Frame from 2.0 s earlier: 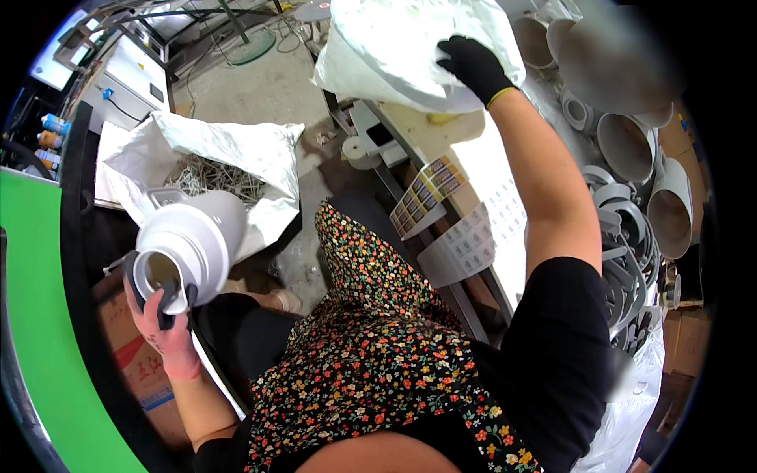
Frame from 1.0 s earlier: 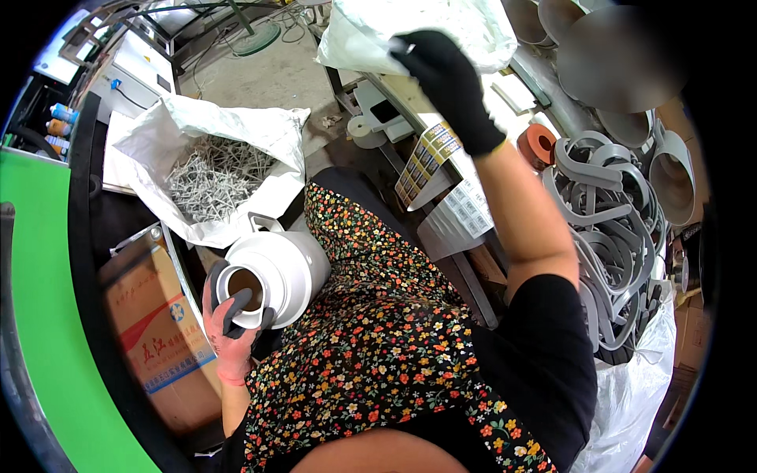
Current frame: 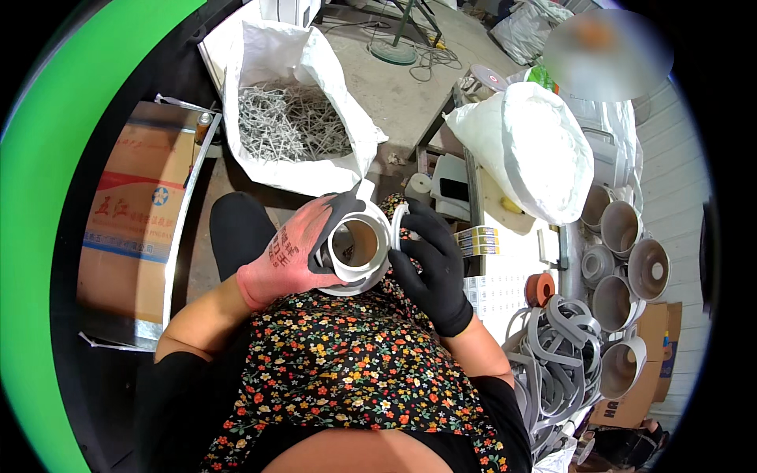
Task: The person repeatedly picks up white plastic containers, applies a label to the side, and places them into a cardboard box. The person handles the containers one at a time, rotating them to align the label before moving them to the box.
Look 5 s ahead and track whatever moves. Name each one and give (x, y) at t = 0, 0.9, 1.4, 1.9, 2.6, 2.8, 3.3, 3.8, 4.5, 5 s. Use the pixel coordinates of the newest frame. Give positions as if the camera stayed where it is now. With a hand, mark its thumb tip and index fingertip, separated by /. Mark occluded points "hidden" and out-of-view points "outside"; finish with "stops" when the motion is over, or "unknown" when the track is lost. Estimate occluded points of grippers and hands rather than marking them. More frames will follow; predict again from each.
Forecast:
white plastic jug shell: (354, 246) (361, 242) (361, 250) (312, 227) (298, 189) (287, 189) (271, 198) (286, 194) (336, 197) (388, 151)
strip of white barcode stickers: (494, 296) (494, 296) (494, 296) (494, 296) (493, 300) (488, 299) (485, 296) (502, 293) (523, 291) (523, 291)
left hand: (353, 276)/(355, 205) (372, 320)/(422, 274) (337, 164)/(334, 137) (277, 138)/(285, 143) (284, 83)/(294, 86) (263, 84)/(274, 83) (237, 103)/(243, 93) (256, 95)/(265, 87) (331, 88)/(340, 80) (272, 89)/(282, 82)
right hand: (391, 253)/(398, 243) (392, 314)/(389, 308) (395, 327)/(395, 314) (492, 267)/(503, 264) (507, 297)/(519, 291) (531, 291)/(544, 282) (532, 285)/(541, 277) (480, 292)/(483, 288) (393, 144)/(403, 97) (418, 169)/(417, 146)

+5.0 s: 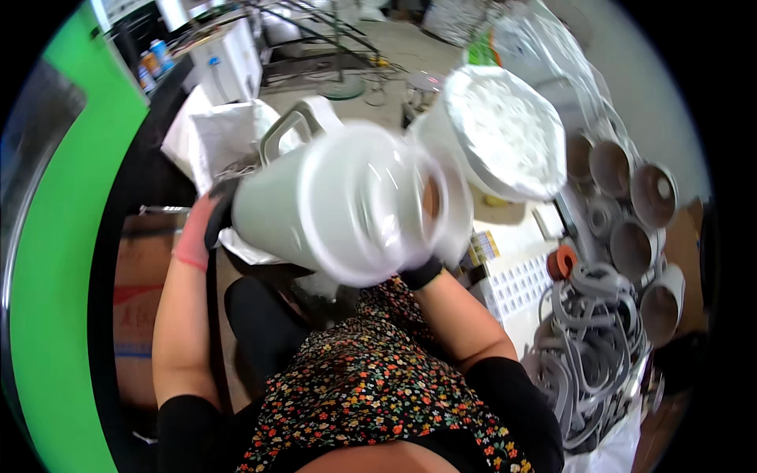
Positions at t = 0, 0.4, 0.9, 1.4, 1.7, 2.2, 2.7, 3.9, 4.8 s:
white plastic jug shell: (343, 203) (309, 268) (295, 279) (289, 282) stops
strip of gold and blue labels: (480, 250) (480, 250) (458, 259) (456, 259) (454, 261) (453, 263) (457, 258) (458, 257) (461, 251)
left hand: (230, 186)/(238, 175) (273, 186)/(285, 166) (235, 194)/(254, 191) (227, 197)/(248, 194) (225, 202)/(246, 196) (222, 209)/(236, 199) (219, 205)/(241, 201) (222, 213)/(235, 201) (221, 210)/(229, 200)
right hand: (372, 210)/(367, 188) (391, 250)/(391, 238) (485, 238)/(494, 232) (482, 236)/(492, 235) (485, 236)/(493, 234) (473, 248)/(490, 235) (480, 242)/(496, 234) (498, 232)/(502, 233) (498, 233)/(503, 232)

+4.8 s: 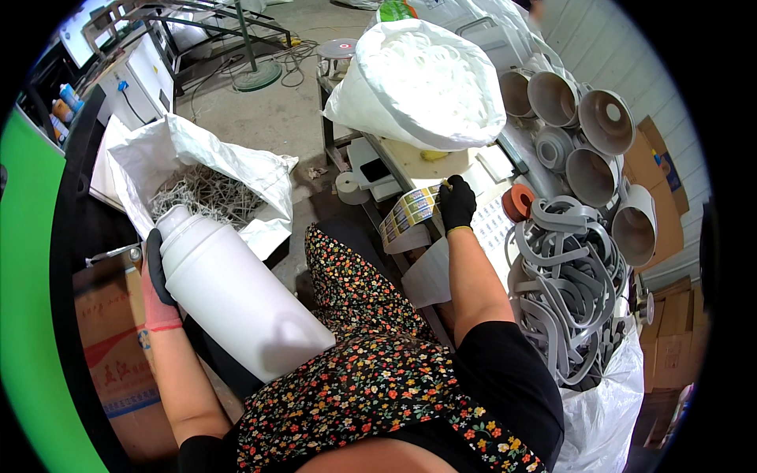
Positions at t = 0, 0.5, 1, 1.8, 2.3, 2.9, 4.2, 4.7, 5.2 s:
white plastic jug shell: (240, 294) (239, 290) (230, 299) (235, 302) (218, 276) (253, 276) (238, 316) (254, 332) (247, 344)
grey curved plastic handle: hidden hidden hidden hidden hidden hidden (308, 216) (226, 131) (233, 464)
left hand: (154, 242)/(160, 228) (154, 233)/(162, 220) (168, 226)/(158, 204) (214, 288)/(178, 219) (89, 254)/(76, 217) (197, 288)/(176, 242) (253, 358)/(193, 312) (253, 390)/(219, 353) (230, 419)/(210, 360)
right hand: (444, 185)/(449, 183) (387, 202)/(391, 196) (253, 255)/(250, 255) (244, 265)/(252, 260) (271, 239)/(265, 224) (511, 237)/(514, 220) (360, 194)/(345, 188) (290, 162)/(274, 172) (267, 257)/(255, 219)

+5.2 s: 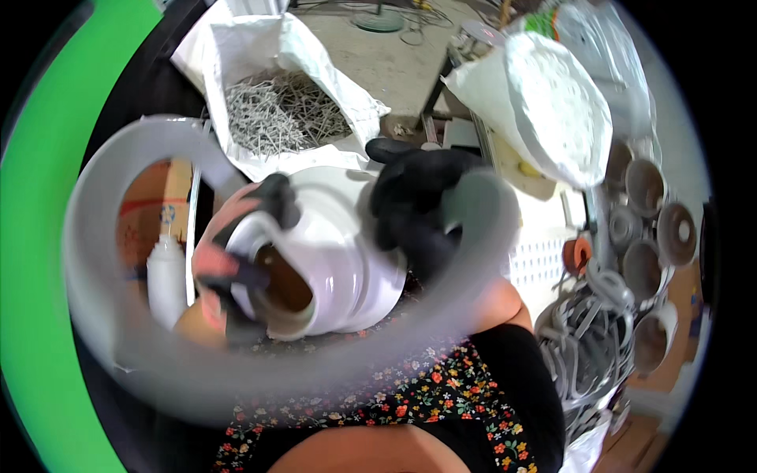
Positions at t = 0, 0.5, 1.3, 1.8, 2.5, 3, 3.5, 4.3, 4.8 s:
white plastic jug shell: (322, 254) (386, 256) (354, 276) (294, 231) (666, 139) (654, 146) (651, 139) (644, 126) (644, 126)
white plastic jug shell: (167, 281) (167, 281) (167, 281) (167, 281) (167, 281) (167, 281) (167, 281) (144, 241) (331, 173)
grey curved plastic handle: (237, 384) (350, 73) (328, 54) (342, 178) hidden hidden hidden hidden hidden
left hand: (261, 332)/(266, 255) (311, 194)/(317, 167) (288, 175)/(281, 134) (275, 184)/(297, 173) (317, 174)/(332, 175) (339, 179)/(341, 170) (264, 167)/(263, 160) (156, 252)/(153, 247) (215, 215)/(247, 193)
right hand: (389, 175)/(391, 132) (471, 159)/(438, 145) (441, 157)/(410, 141) (430, 186)/(410, 188) (671, 126)/(667, 119) (655, 126)/(645, 112) (506, 128)/(494, 127) (344, 209)/(334, 198) (462, 162)/(463, 134)

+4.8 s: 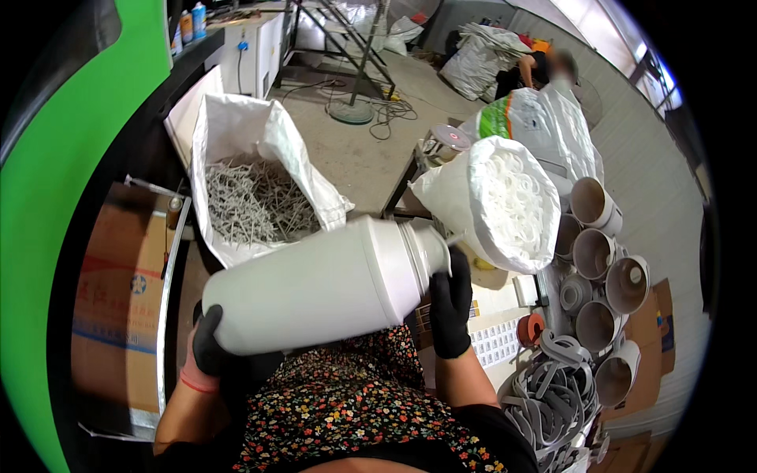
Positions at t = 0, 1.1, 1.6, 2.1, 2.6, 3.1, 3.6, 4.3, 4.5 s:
white plastic jug shell: (325, 285) (345, 349) (341, 351) (297, 167) (331, 320) (314, 312) (332, 325) (325, 333) (334, 330)
left hand: (213, 307)/(240, 288) (254, 342)/(276, 334) (256, 344)/(283, 338) (222, 210)/(207, 185) (329, 339)/(332, 282) (304, 325)/(299, 288) (330, 345)/(325, 290) (352, 396)/(374, 346) (356, 393)/(383, 349)
right hand: (436, 277)/(437, 252) (438, 348)/(438, 348) (432, 342)/(432, 344) (334, 185)/(346, 174) (351, 313)/(348, 294) (510, 199)/(514, 203) (404, 295)/(408, 273) (377, 389)/(374, 386) (371, 389)/(369, 384)

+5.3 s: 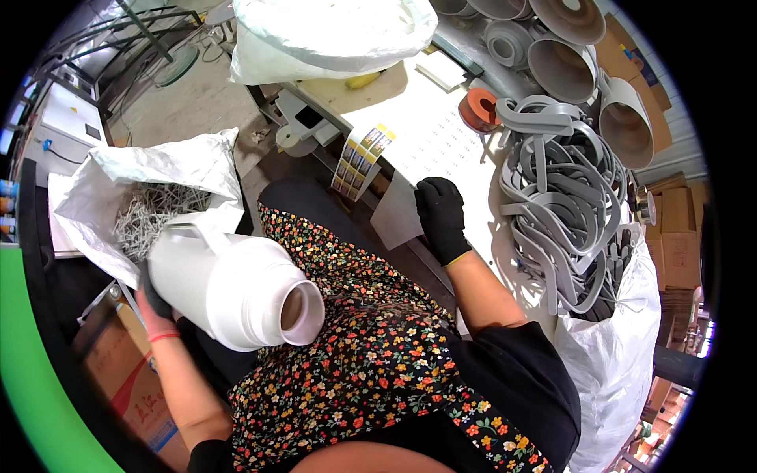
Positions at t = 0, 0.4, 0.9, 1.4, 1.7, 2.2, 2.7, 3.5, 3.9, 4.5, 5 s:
white plastic jug shell: (231, 284) (184, 283) (192, 291) (171, 310) (171, 289) (183, 288) (190, 280) (191, 298) (184, 316) (178, 321) (155, 318)
gold and blue brand label: hidden hidden hidden hidden hidden hidden hidden (245, 232) (177, 301) (173, 303) hidden
small white barcode sticker: hidden hidden (409, 193) (135, 243) hidden hidden hidden hidden hidden hidden hidden
left hand: (151, 266)/(159, 253) (90, 262)/(85, 244) (89, 267)/(91, 250) (72, 267)/(74, 252) (63, 270)/(64, 255) (76, 260)/(98, 209) (95, 247)/(109, 217) (118, 254)/(108, 232) (114, 287)/(96, 271) (157, 323)/(106, 285) (98, 390)/(58, 359)
right hand: (421, 195)/(423, 186) (419, 194)/(425, 182) (398, 190)/(401, 185) (134, 250)/(98, 195) (202, 205)/(186, 156) (234, 227)/(221, 215) (384, 133)/(391, 122) (258, 224)/(249, 195) (183, 289)/(165, 257) (179, 290)/(164, 258) (202, 237)/(195, 198)

